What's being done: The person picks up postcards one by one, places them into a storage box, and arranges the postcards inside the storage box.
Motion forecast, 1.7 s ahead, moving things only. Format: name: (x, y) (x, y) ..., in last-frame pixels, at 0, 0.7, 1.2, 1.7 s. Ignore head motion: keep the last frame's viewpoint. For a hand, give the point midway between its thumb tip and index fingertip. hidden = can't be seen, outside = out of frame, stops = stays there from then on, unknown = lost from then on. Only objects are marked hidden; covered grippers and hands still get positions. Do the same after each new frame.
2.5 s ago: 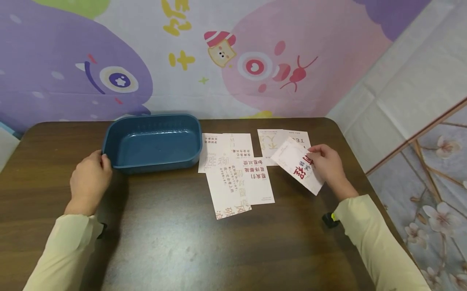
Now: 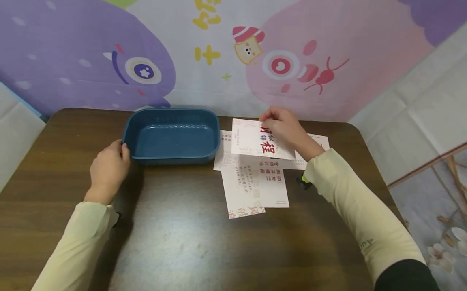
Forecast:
white postcard with large red 前程 characters: (263, 139) (240, 133) (223, 128) (212, 127)
right hand: (259, 123) (237, 118) (221, 112) (209, 112)

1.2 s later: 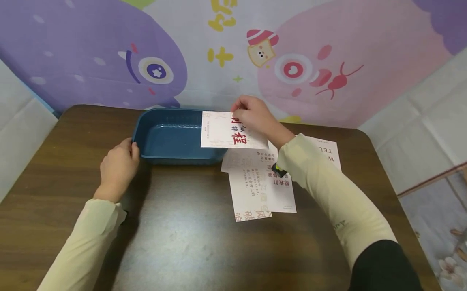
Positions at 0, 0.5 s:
white postcard with large red 前程 characters: (233, 130) (222, 129)
right hand: (231, 114) (220, 113)

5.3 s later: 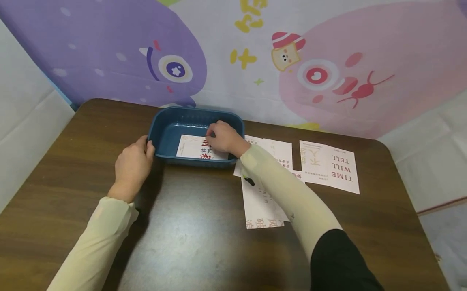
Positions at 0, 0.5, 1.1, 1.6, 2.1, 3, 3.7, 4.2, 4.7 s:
white postcard with three lines of red Chinese text (愿我们): (287, 200) (287, 200) (287, 200) (287, 200) (287, 200) (287, 200) (298, 195) stops
right hand: (206, 137) (217, 133) (254, 141) (285, 159) (300, 178) (301, 184) (297, 190) (296, 190) (299, 185)

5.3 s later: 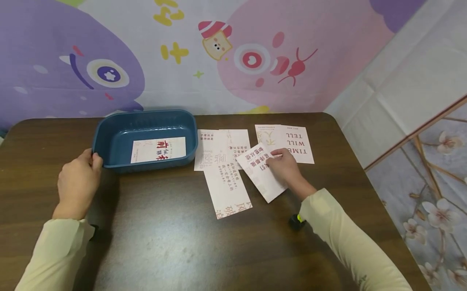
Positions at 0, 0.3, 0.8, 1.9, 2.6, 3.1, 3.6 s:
white postcard with three lines of red Chinese text (愿我们): (264, 172) (272, 165) (278, 157) (252, 139) (234, 133) (221, 129) (210, 128)
right hand: (265, 156) (269, 147) (266, 139) (235, 123) (217, 118) (205, 114) (193, 113)

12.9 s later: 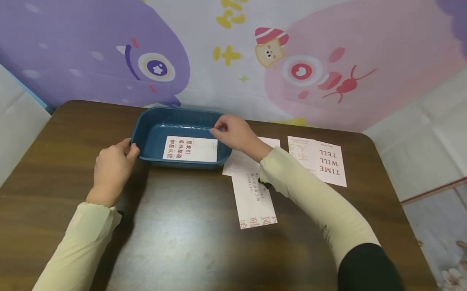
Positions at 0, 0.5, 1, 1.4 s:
right hand: (212, 133) (240, 145) (260, 167) (264, 184)

